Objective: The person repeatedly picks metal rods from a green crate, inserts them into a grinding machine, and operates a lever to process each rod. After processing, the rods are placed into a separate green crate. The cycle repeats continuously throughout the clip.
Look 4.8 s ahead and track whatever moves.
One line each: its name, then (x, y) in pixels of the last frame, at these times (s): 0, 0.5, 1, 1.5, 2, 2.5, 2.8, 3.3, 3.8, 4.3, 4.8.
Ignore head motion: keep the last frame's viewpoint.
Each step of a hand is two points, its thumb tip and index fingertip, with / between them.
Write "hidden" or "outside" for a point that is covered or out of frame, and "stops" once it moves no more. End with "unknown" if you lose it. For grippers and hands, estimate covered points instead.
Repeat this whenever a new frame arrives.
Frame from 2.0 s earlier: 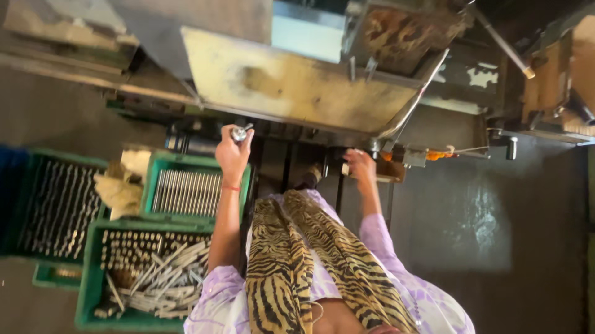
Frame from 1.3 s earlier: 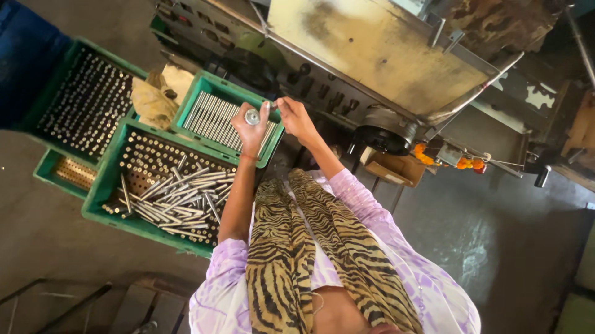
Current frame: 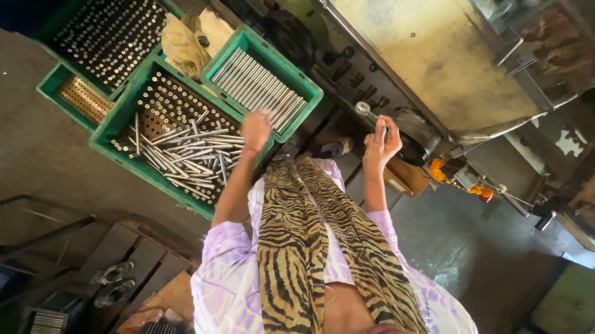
ring-shaped steel driving clamp: (363, 109) (359, 118) (331, 93) (333, 130) (346, 101) (353, 110) (357, 117) (354, 111) (333, 115) (252, 85) (368, 35)
steel rod: hidden (202, 117) (320, 111) (331, 130) (339, 106) (345, 116) (338, 144) (334, 133) (312, 140) (259, 107) (349, 71)
small steel tightening key: hidden hidden hidden hidden (362, 120) (369, 130) (373, 150) (374, 137) (349, 143) (381, 150) (489, 119)
left hand: (269, 111)/(270, 109) (222, 120)/(220, 116) (330, 106)/(332, 87) (338, 140)/(341, 125) (359, 111)/(354, 104) (368, 120)/(365, 111) (370, 127)/(368, 119) (369, 121)/(361, 118) (330, 112)/(323, 117) (249, 73)/(253, 88) (369, 29)/(361, 36)
right hand: (381, 120)/(380, 118) (373, 129)/(374, 126) (353, 110)/(350, 104) (356, 120)/(344, 133) (361, 120)/(365, 118) (367, 135)/(365, 131) (361, 162)/(357, 158) (364, 143)/(360, 153) (340, 143)/(348, 154) (375, 143)/(373, 152) (489, 105)/(483, 116)

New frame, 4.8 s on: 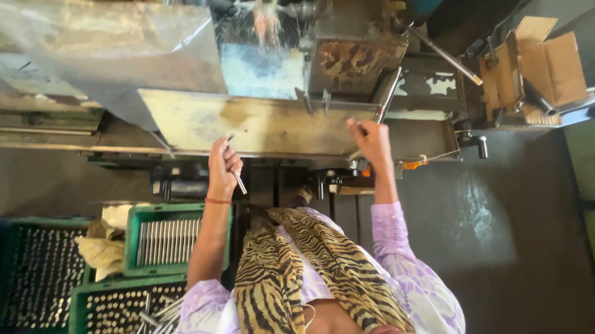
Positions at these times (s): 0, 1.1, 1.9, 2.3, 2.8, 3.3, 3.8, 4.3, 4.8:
ring-shaped steel driving clamp: (228, 140) hidden hidden hidden hidden (255, 5) (251, 10) (234, 16) (233, 14)
ring-shaped steel driving clamp: hidden hidden (232, 15) (232, 15) (233, 14) (245, 5) (243, 12) (228, 20) (227, 22)
steel rod: (236, 173) (270, 49) (269, 50) (269, 47) (266, 39) (273, 20) (272, 19) (257, 19) (256, 14)
left hand: (224, 137)/(223, 145) (264, 11)/(249, 12) (260, 13)/(248, 11) (261, 14)/(250, 11) (260, 9)/(244, 4) outside (267, 3)/(254, 1) (253, 5)/(234, 5) outside
right hand: (350, 121)/(356, 127) (468, 59)/(465, 80) (471, 61)/(466, 80) (472, 62)/(466, 80) (470, 66)/(465, 83) (474, 61)/(470, 80) (474, 61)/(470, 80) (474, 62)/(469, 80) (469, 72)/(465, 87)

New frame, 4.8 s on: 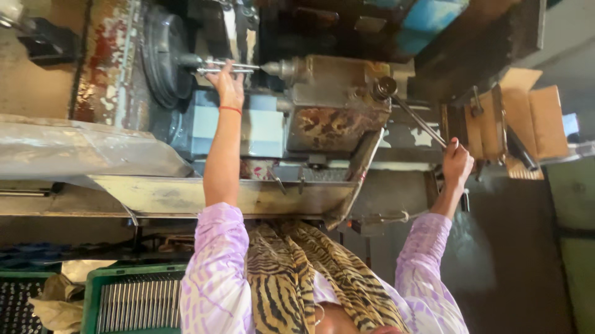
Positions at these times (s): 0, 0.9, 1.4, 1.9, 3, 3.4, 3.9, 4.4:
ring-shaped steel driving clamp: (201, 71) (190, 40) (180, 186) (168, 263) (155, 271) (222, 264) (250, 248) (240, 257)
steel rod: (228, 71) (220, 58) (182, 193) (170, 263) (179, 286) (191, 297) hidden hidden
left hand: (229, 48)/(204, 45) (212, 34)/(200, 33) (198, 179)/(195, 187) (179, 240)/(178, 257) (185, 273)/(185, 275) (196, 292)/(198, 284) (145, 333)/outside (140, 330)/outside
right hand: (453, 129)/(449, 141) (408, 206)/(405, 211) (379, 218)/(372, 222) (199, 245)/(199, 255) (186, 265)/(185, 258) (248, 259)/(248, 251) (272, 248)/(272, 240) (260, 257)/(260, 249)

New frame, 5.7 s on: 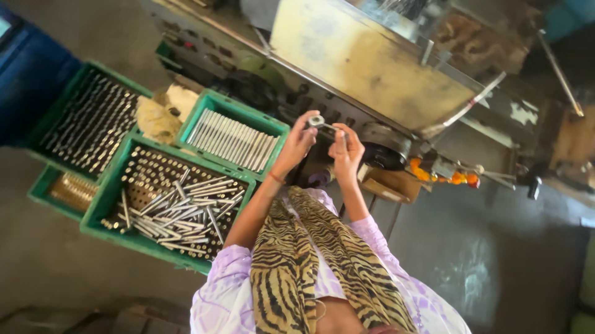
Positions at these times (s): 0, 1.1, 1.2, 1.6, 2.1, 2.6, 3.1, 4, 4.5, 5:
ring-shaped steel driving clamp: (317, 122) (309, 123) (311, 123) (314, 126) (330, 132) (331, 131) (330, 129) (344, 54) hidden hidden
steel rod: (308, 133) (293, 149) (296, 150) (295, 151) (322, 140) (321, 154) (324, 136) (340, 58) (388, 9) (381, 12)
long metal tailstock lever: (562, 74) (562, 74) (562, 74) (562, 74) (562, 74) (562, 74) (562, 74) (562, 74) (540, 84) (532, 93)
small steel tightening key: hidden (329, 135) (331, 134) (332, 138) (349, 147) (353, 153) (350, 144) hidden hidden hidden
left hand: (313, 131)/(313, 112) (321, 127)/(317, 125) (321, 127)/(318, 127) (326, 129)/(322, 128) (344, 141)/(338, 133) (343, 137)/(340, 130) (344, 136)/(337, 134) (350, 62)/(348, 55) outside outside
right hand: (340, 132)/(336, 127) (333, 136)/(334, 137) (332, 138)/(336, 137) (331, 140)/(337, 136) (347, 149)/(350, 144) (351, 168)/(349, 163) (352, 155)/(345, 156) (516, 87)/(514, 98) (564, 87)/(557, 105) (563, 101)/(550, 120)

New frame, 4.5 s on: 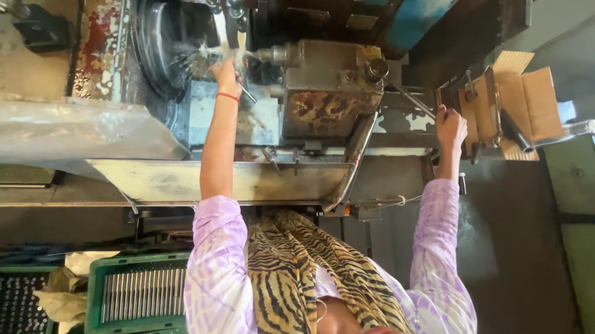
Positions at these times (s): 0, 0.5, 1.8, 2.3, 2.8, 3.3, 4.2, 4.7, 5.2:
ring-shaped steel driving clamp: (204, 50) (204, 50) (213, 38) (212, 55) (193, 59) (193, 59) (196, 59) (184, 218) (150, 270)
ring-shaped steel driving clamp: hidden hidden (222, 38) (221, 54) (202, 52) (203, 50) (190, 48) (190, 48) hidden
steel rod: (230, 52) (230, 52) (236, 54) (234, 68) (217, 62) (219, 62) (218, 85) (183, 225) (150, 275)
steel rod: (244, 89) (242, 89) (245, 53) (243, 67) (227, 56) (227, 54) (228, 51) (228, 51) hidden
left hand: (235, 42)/(231, 48) (227, 50)/(221, 50) (240, 36)/(222, 28) (235, 45)/(219, 42) (216, 41)/(197, 41) (215, 38)/(197, 41) (214, 61)/(215, 67) (196, 207)/(190, 216) (161, 241)/(169, 254)
right hand: (439, 95)/(442, 110) (446, 102)/(445, 119) (448, 102)/(445, 118) (450, 100)/(447, 116) (445, 106)/(443, 121) (449, 117)/(444, 127) (380, 204)/(376, 210) (360, 200)/(355, 201) (176, 249)/(179, 259)

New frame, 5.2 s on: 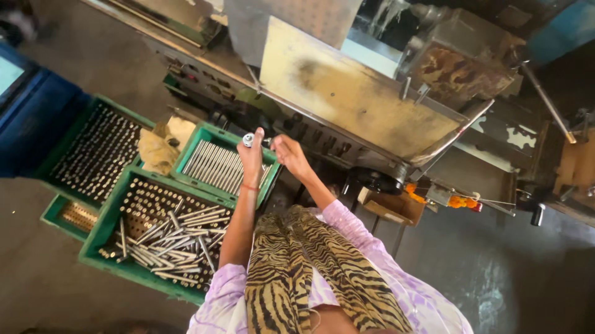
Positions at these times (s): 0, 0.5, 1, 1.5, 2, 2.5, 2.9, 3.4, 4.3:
ring-shaped steel driving clamp: (249, 140) (236, 160) (252, 138) (332, 170) (326, 172) (296, 158) (301, 153) (303, 161) (307, 163)
steel rod: (249, 143) (235, 164) (250, 155) (254, 188) (238, 172) stops
steel rod: hidden hidden hidden hidden (198, 207) (265, 174) (290, 168) (299, 169) (302, 170)
left hand: (261, 127)/(260, 142) (248, 142)/(244, 160) (263, 146)/(263, 150) (256, 183)/(258, 183) (214, 201)/(213, 203) (273, 169)/(274, 167) (305, 164)/(302, 147) (315, 167)/(309, 157) (324, 168)/(318, 162)
right hand: (276, 133)/(271, 145) (264, 142)/(254, 146) (269, 136)/(267, 133) (348, 177)/(349, 174) (341, 180)/(342, 176) (314, 167)/(314, 161) (315, 165)/(316, 158) (329, 167)/(321, 166) (327, 176)/(331, 172)

